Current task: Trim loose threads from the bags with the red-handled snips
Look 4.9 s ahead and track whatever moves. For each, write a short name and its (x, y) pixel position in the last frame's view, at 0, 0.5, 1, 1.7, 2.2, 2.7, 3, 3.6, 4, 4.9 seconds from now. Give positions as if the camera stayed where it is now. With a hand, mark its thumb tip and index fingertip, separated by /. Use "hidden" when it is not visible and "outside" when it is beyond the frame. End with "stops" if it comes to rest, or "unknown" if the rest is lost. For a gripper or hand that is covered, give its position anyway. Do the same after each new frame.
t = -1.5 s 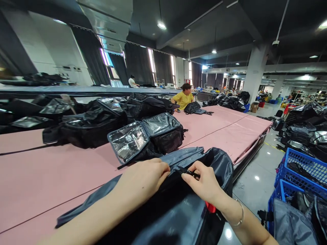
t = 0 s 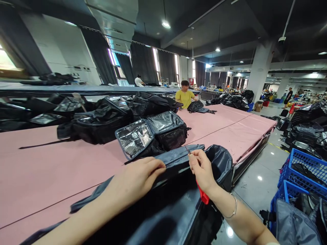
red-handled thread snips: hidden (181, 172) (182, 172) (179, 168) (173, 173) (175, 175) (183, 169) (181, 169) (170, 191) (192, 235)
black bag with gray lining: (163, 201) (158, 200) (158, 200) (160, 199) (159, 201) (160, 203) (159, 205) (159, 204) (171, 197) (136, 211)
left hand: (165, 169)/(163, 173) (164, 166)/(156, 173) stops

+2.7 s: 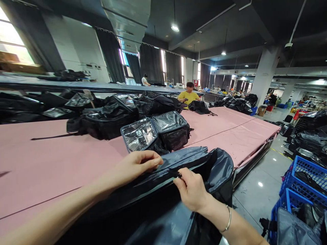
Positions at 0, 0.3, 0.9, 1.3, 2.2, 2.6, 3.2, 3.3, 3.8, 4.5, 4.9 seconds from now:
red-handled thread snips: (179, 175) (187, 169) (185, 169) (175, 191) (192, 238) (187, 236) (181, 232) (181, 227) (176, 219) (171, 219) (173, 218)
black bag with gray lining: (163, 202) (162, 204) (163, 203) (175, 197) (138, 209) (135, 209) (130, 210) stops
right hand: (176, 179)/(176, 181) (182, 171)/(181, 171) (180, 173)/(183, 171) (168, 199)/(171, 191) (183, 223)/(180, 233) unknown

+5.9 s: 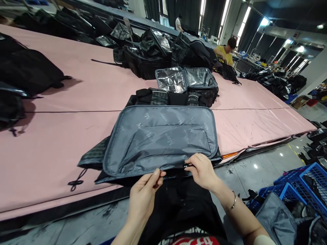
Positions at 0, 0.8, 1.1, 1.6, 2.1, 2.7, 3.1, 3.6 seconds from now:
red-handled thread snips: (187, 165) (178, 165) (176, 166) (208, 177) (217, 165) (219, 164) (222, 162) (228, 162)
black bag with gray lining: (161, 139) (160, 139) (159, 139) (158, 142) (162, 139) (165, 139) (169, 139) (168, 141)
left hand: (161, 171)/(161, 175) (161, 171)/(161, 175) (161, 171)/(161, 175) (165, 169)/(161, 171) (166, 171)/(161, 169) (131, 178)/(131, 180) (137, 176)/(137, 180) (117, 183)/(122, 180)
right hand: (187, 166)/(186, 166) (176, 166)/(178, 166) (176, 165)/(177, 167) (199, 172)/(201, 173) (210, 159)/(211, 163) (211, 160)/(215, 167) (215, 158)/(218, 163) (224, 157)/(220, 159)

